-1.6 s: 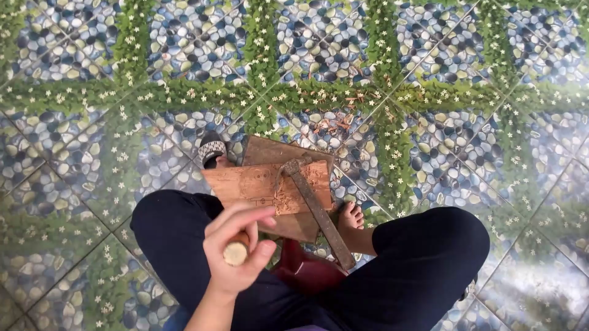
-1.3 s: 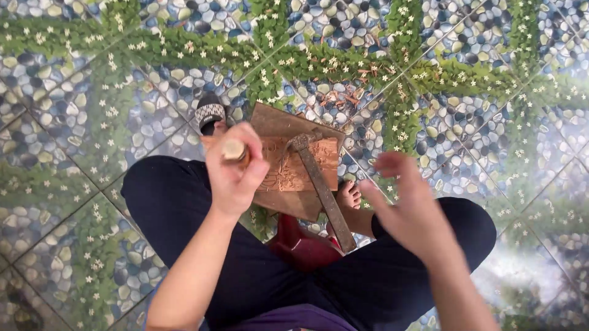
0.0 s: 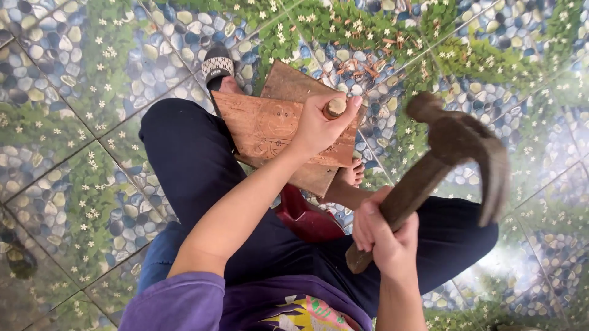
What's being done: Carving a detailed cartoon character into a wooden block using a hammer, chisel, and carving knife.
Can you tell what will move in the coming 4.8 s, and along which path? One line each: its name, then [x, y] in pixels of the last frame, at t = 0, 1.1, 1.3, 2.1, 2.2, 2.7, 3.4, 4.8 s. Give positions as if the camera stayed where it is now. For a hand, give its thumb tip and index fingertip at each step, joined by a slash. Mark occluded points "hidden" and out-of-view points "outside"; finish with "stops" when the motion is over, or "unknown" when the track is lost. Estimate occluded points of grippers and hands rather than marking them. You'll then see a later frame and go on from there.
claw hammer: [425, 175] [405, 186] [369, 175] [399, 186] [423, 192] [427, 207] [408, 208] [414, 226]
wooden-handled chisel: [331, 111] [328, 119] [336, 119] [288, 104] [283, 103] [337, 134] [333, 125] [333, 129]
left hand: [359, 99]/[335, 122] [352, 107]/[335, 131] [357, 115]/[344, 129] [314, 86]/[305, 113] [308, 82]/[301, 111] [362, 115]/[340, 138] [356, 108]/[336, 130] [357, 112]/[339, 134]
right hand: [364, 202]/[365, 211] [340, 222]/[348, 234] [342, 214]/[350, 228] [358, 207]/[364, 223] [379, 215]/[381, 226] [368, 235]/[374, 249] [351, 226]/[355, 242] [348, 227]/[351, 241]

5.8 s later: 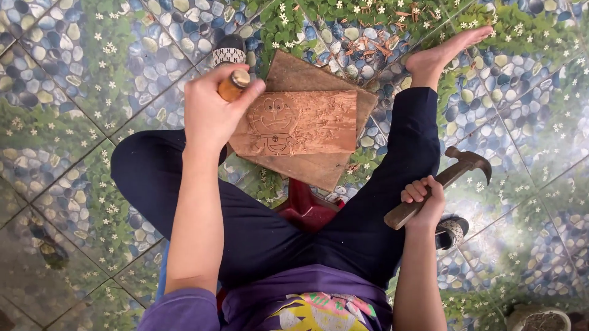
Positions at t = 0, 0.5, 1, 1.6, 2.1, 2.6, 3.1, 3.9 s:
claw hammer: [440, 183] [437, 182] [447, 191] [344, 164] [415, 167] [368, 130] [350, 132] [347, 128]
wooden-handled chisel: [225, 93] [238, 107] [248, 121] [239, 92] [250, 99] [271, 106] [308, 99] [326, 187]
carved reddish wooden block: [287, 122] [302, 124] [307, 107] [296, 95] [300, 116] [295, 115] stops
left hand: [269, 88]/[246, 75] [282, 132]/[264, 98] [290, 136]/[273, 111] [277, 118]/[263, 98] [289, 112]/[285, 94] [283, 86]/[295, 105] [304, 97]/[314, 90] [296, 103]/[286, 71]
right hand: [427, 179]/[425, 186] [425, 176]/[422, 184] [439, 183]/[426, 192] [337, 170]/[339, 189] [404, 175]/[386, 176] [359, 135]/[367, 144] [340, 151]/[362, 132] [345, 189]/[335, 191]

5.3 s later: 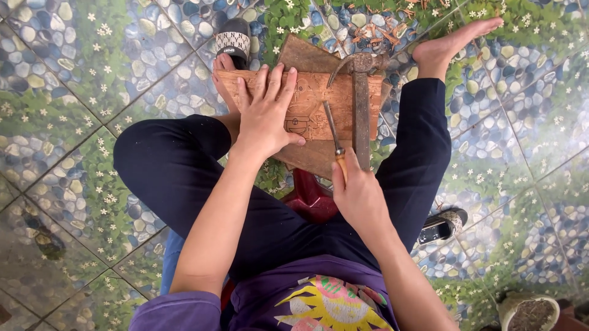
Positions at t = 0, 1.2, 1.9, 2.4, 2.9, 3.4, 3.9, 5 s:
wooden-handled chisel: [340, 154] [353, 165] [363, 168] [362, 154] [351, 156] [377, 148] [359, 157] [364, 154]
right hand: [338, 167]/[343, 151] [360, 176]/[364, 155] [364, 176]/[368, 154] [367, 170]/[368, 151] [358, 169]/[360, 154] [374, 151]/[380, 159] [365, 161]/[373, 178] [363, 162]/[374, 167]

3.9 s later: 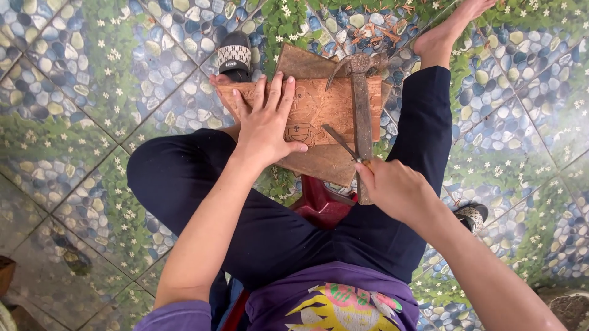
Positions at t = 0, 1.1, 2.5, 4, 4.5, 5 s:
wooden-handled chisel: [360, 161] [364, 158] [356, 171] [349, 149] [348, 139] [349, 173]
right hand: [365, 165]/[376, 182] [364, 166]/[376, 170] [360, 178]/[362, 174] [350, 165]/[344, 140] [349, 158]/[344, 133] [352, 187]/[345, 171]

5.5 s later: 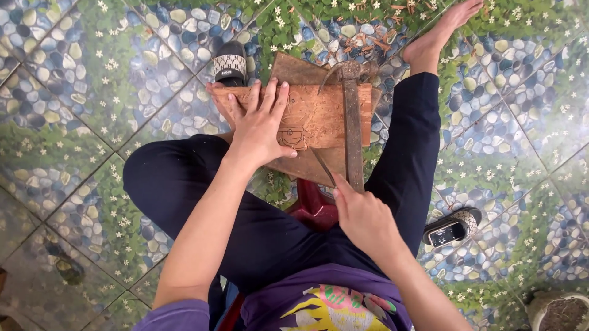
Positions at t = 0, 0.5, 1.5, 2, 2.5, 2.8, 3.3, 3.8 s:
wooden-handled chisel: [339, 188] [334, 185] [340, 166] [328, 166] [300, 155] [298, 162] [304, 166] [297, 172]
left hand: [293, 158]/[286, 86] [293, 158]/[285, 86] [272, 113]/[253, 106] [195, 69]/[214, 108] [205, 87]/[208, 87] [229, 113]/[222, 111] [232, 115]/[230, 114] [234, 117]/[232, 116]
right hand: [337, 195]/[331, 178] [337, 192]/[330, 178] [340, 183]/[346, 168] [329, 181]/[339, 182] [304, 167]/[297, 184] [308, 178]/[296, 188] [308, 188]/[298, 194] [303, 196]/[299, 197]

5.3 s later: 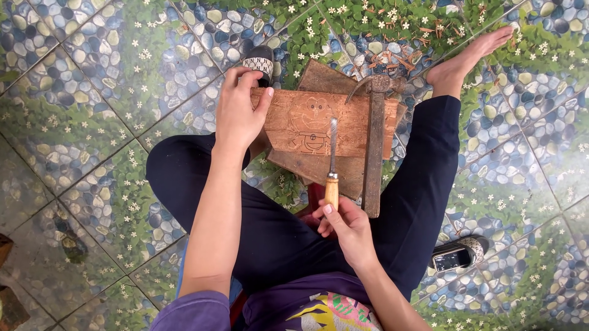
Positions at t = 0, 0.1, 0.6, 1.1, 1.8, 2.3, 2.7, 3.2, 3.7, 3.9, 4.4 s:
wooden-handled chisel: [332, 177] [339, 177] [340, 180] [368, 170] [377, 181] [383, 179] [394, 169] [369, 190] [369, 185] [366, 190] [367, 189]
left hand: [270, 90]/[262, 78] [271, 90]/[263, 78] [323, 118]/[314, 87] [324, 163]/[330, 94] [324, 159]/[328, 82] stops
right hand: [327, 204]/[320, 205] [329, 203]/[323, 201] [334, 210]/[343, 185] [370, 181]/[365, 164] [381, 184]/[375, 166] [388, 188]/[382, 171] [395, 177]/[389, 164] [377, 194]/[372, 177] [377, 191]/[372, 174] [369, 198]/[368, 185] [370, 191]/[368, 175]

